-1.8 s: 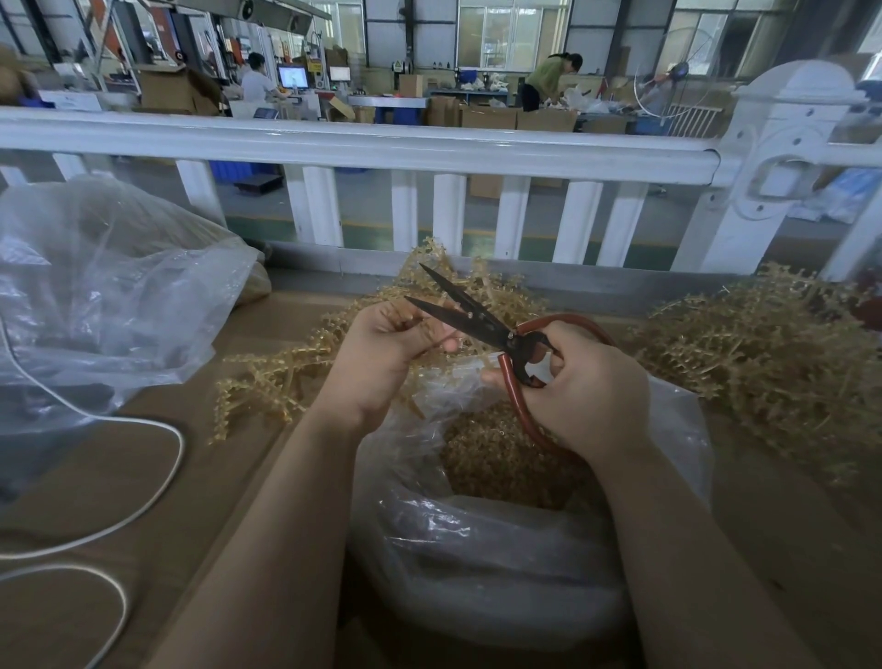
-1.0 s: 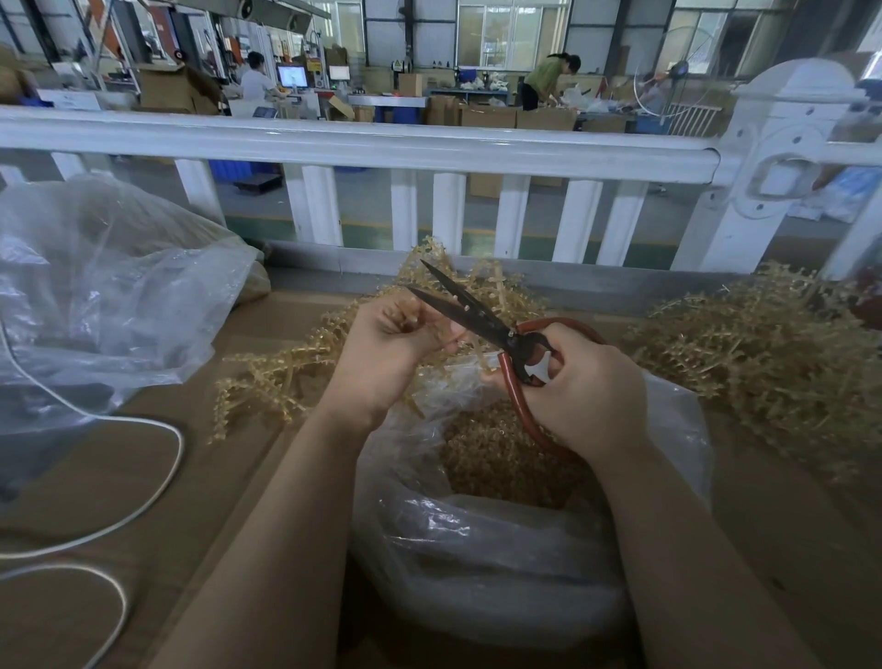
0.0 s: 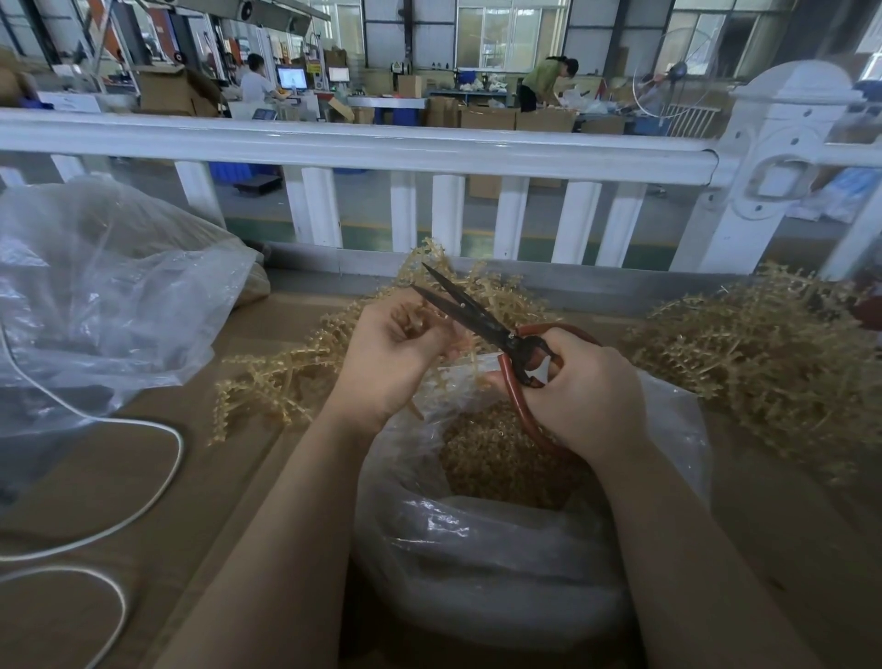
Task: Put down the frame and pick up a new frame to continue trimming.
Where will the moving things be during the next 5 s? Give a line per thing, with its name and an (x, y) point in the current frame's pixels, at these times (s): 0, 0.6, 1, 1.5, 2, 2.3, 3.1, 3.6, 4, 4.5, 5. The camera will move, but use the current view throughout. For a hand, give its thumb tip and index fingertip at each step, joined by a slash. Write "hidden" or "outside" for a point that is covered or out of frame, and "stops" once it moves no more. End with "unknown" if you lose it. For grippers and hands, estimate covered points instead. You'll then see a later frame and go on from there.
red-handled scissors: (510, 342) (517, 331) (508, 332) (554, 303) (547, 306) (532, 313) (507, 346) stops
golden plastic sprue frame: (445, 343) (459, 337) (472, 336) (486, 326) (490, 320) (478, 324) (449, 317) stops
left hand: (455, 327)/(461, 321) (448, 323)/(450, 319) (472, 330)/(473, 325) (492, 363)/(492, 353) (488, 353)/(485, 342) (460, 319)/(464, 310) (445, 325)/(441, 301) (454, 326)/(452, 305) (451, 325)/(453, 311) (457, 332)/(459, 320) (461, 332)/(459, 320)
right hand: (488, 366)/(516, 351) (488, 360)/(514, 366) (479, 366)/(490, 363) (513, 333)/(518, 342) (509, 335)/(516, 350) (491, 345)/(512, 350) (473, 378)/(510, 348) (479, 367)/(510, 348) stops

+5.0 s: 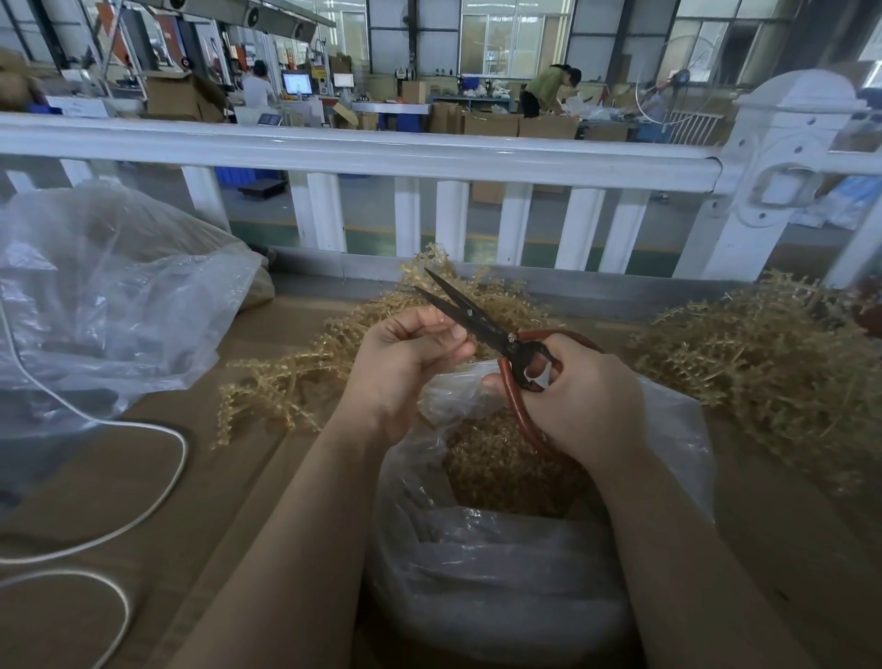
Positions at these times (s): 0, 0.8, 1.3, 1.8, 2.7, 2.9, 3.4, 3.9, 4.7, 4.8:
red-handled scissors: (513, 348) (528, 318) (524, 327) (511, 345) (509, 345) (509, 344) (509, 342) stops
golden plastic sprue frame: (455, 316) (477, 328) (472, 327) (450, 328) (447, 328) (447, 327) (448, 326) (449, 325) (476, 334) (474, 330)
left hand: (467, 338)/(466, 325) (498, 367)/(494, 353) (476, 332)/(479, 337) (450, 325)/(467, 322) (452, 326)/(461, 329) (453, 323)/(455, 334) (455, 326)/(463, 327) (460, 323)/(463, 329) (486, 355)/(488, 356) (488, 350)/(484, 353)
right hand: (482, 373)/(518, 359) (495, 350)/(501, 352) (490, 356)/(510, 352) (477, 378)/(513, 353) (481, 372)/(517, 354) (480, 372)/(520, 360) (480, 369)/(519, 356) (481, 368)/(530, 368) (491, 362)/(505, 367) (492, 360)/(507, 364)

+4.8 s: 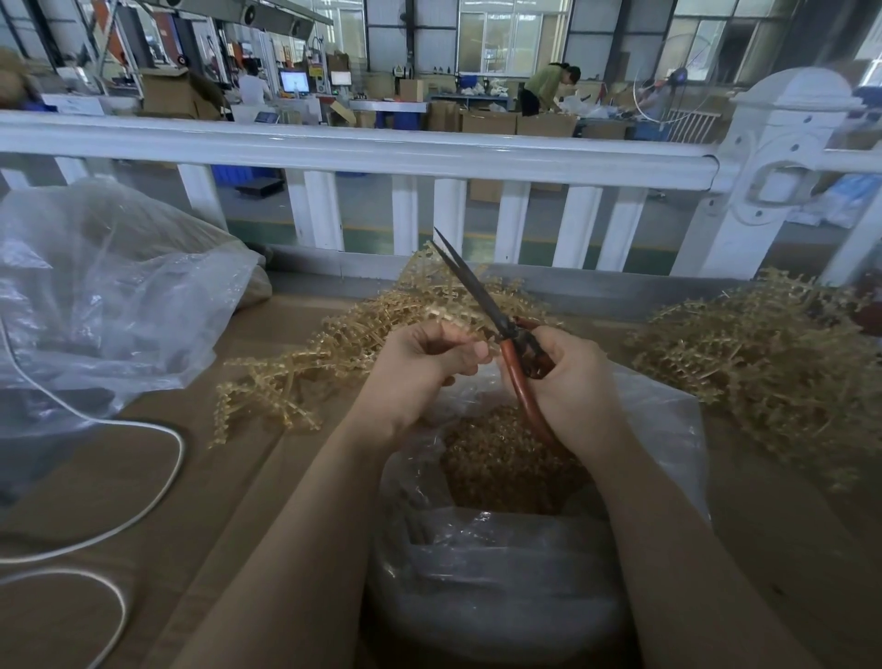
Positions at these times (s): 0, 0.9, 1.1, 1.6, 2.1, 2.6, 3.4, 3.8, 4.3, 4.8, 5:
red-handled scissors: (507, 334) (508, 342) (508, 343) (507, 342) (506, 342) (506, 342) (518, 328) (526, 322) (522, 326) (507, 345) (506, 346)
golden plastic sprue frame: (471, 328) (450, 323) (450, 321) (450, 319) (453, 323) (454, 327) (469, 329) (479, 321) (471, 319) (446, 329) (445, 328)
left hand: (485, 347)/(481, 351) (446, 327)/(453, 325) (450, 331)/(457, 327) (453, 330)/(464, 321) (454, 328)/(465, 325) (455, 328)/(463, 329) (468, 338)/(467, 334) (465, 332)/(462, 321) (446, 314)/(457, 313) (443, 328)/(459, 318) (445, 331)/(463, 323)
right hand: (489, 358)/(504, 362) (478, 370)/(515, 349) (474, 368)/(516, 349) (479, 369)/(520, 357) (479, 370)/(518, 356) (479, 369)/(516, 353) (495, 349)/(510, 361) (495, 351)/(510, 351) (497, 346)/(513, 349) (474, 373)/(511, 347) (484, 369)/(512, 346)

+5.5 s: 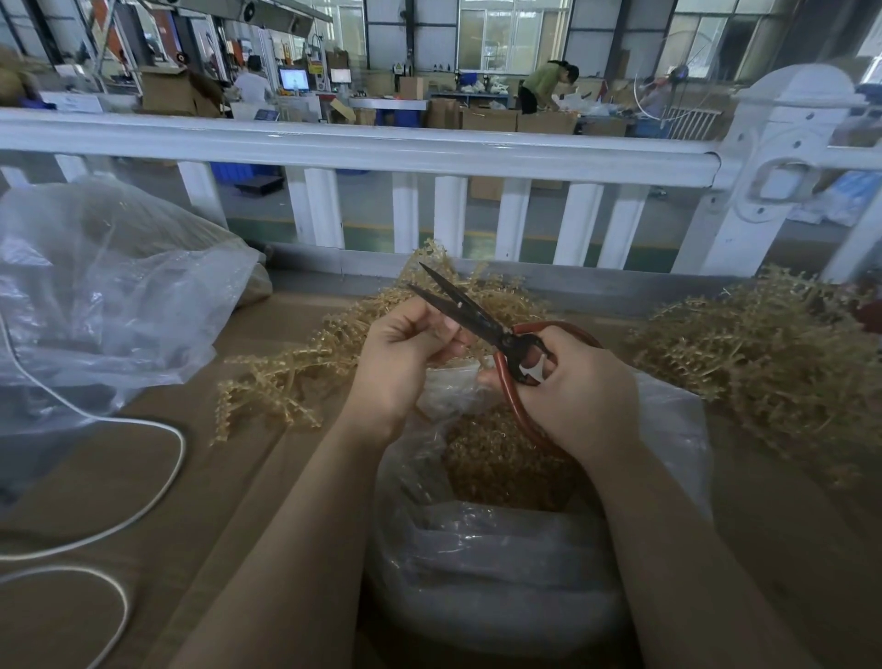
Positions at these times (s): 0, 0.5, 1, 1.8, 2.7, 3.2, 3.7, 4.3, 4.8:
red-handled scissors: (507, 341) (509, 335) (557, 302) (570, 293) (561, 301) (568, 297) (540, 306) (522, 327) (509, 347)
golden plastic sprue frame: (449, 323) (465, 316) (498, 322) (511, 358) (477, 329) (488, 324) (467, 322) (430, 314) (415, 313)
left hand: (449, 325)/(466, 323) (447, 318)/(458, 324) (460, 346)/(464, 333) (516, 379)/(515, 374) (507, 363)/(479, 313) (513, 336)/(510, 349) (497, 344)/(503, 341) (455, 318)/(465, 332) (436, 322)/(460, 329)
right hand: (478, 368)/(511, 350) (479, 365)/(516, 360) (515, 339)/(519, 337) (514, 344)/(516, 334) (514, 332)/(512, 336) (517, 329)/(512, 333) (502, 339)/(504, 346) (488, 359)/(512, 348) (477, 380)/(507, 349)

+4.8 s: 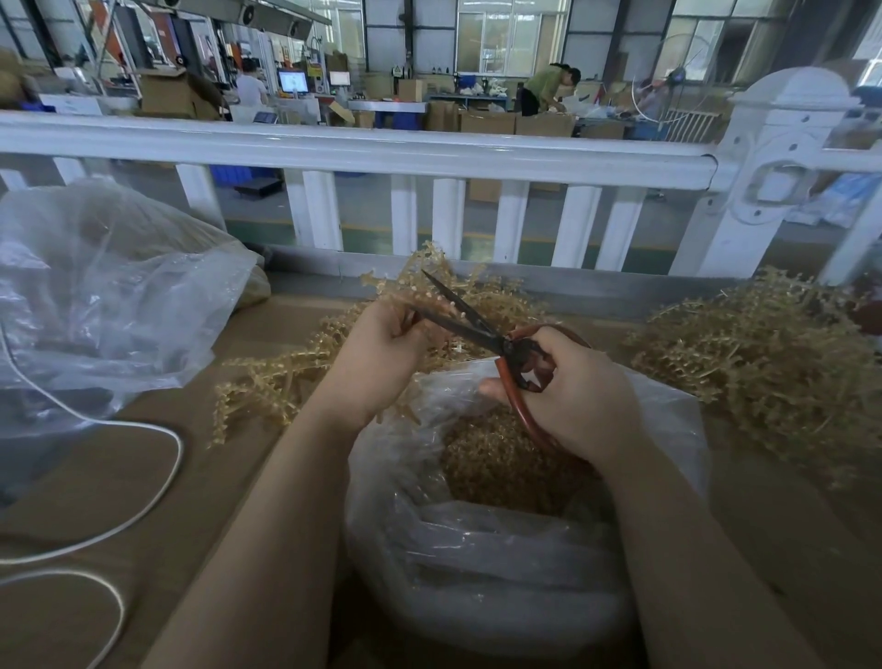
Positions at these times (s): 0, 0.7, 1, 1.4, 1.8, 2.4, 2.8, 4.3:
golden plastic sprue frame: (413, 314) (410, 314) (408, 314) (413, 318) (415, 320) (415, 324) (414, 326) (428, 336)
left hand: (434, 324)/(458, 331) (439, 322)/(447, 336) (440, 329)/(453, 337) (448, 336)/(463, 333) stops

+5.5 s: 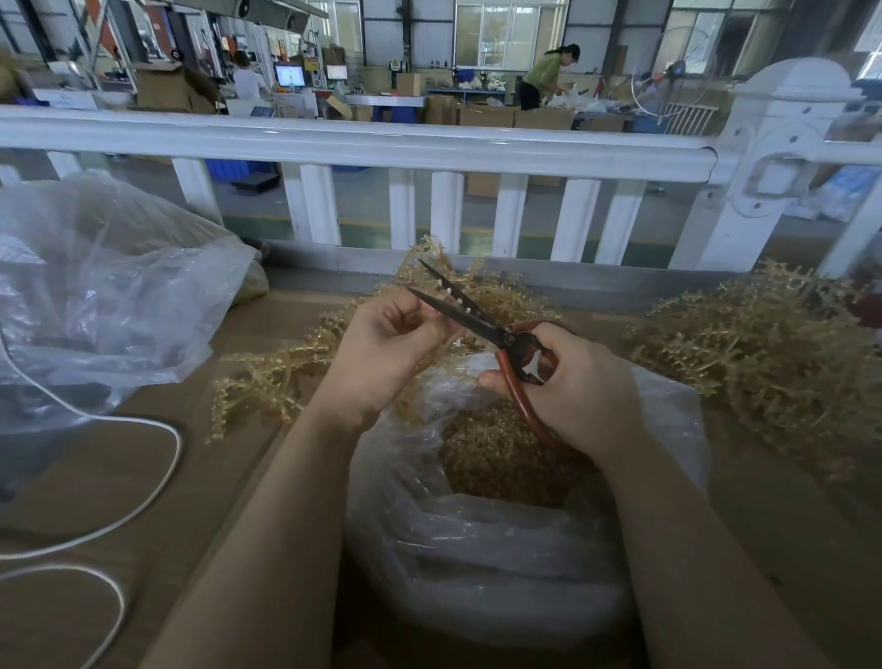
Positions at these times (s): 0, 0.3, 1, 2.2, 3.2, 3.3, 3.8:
golden plastic sprue frame: (433, 334) (435, 335) (433, 337) (433, 344) (439, 353) (439, 353) (476, 352)
left hand: (457, 321)/(460, 322) (462, 321)/(464, 319) (458, 329)/(466, 320) (452, 324)/(464, 327) (452, 334)/(460, 334) (451, 329)/(462, 337) (492, 340)/(494, 327)
right hand: (479, 371)/(505, 346) (481, 371)/(505, 348) (479, 371)/(504, 342) (479, 370)/(502, 346) (474, 373)/(500, 346) (474, 376)/(501, 354) (483, 362)/(489, 354)

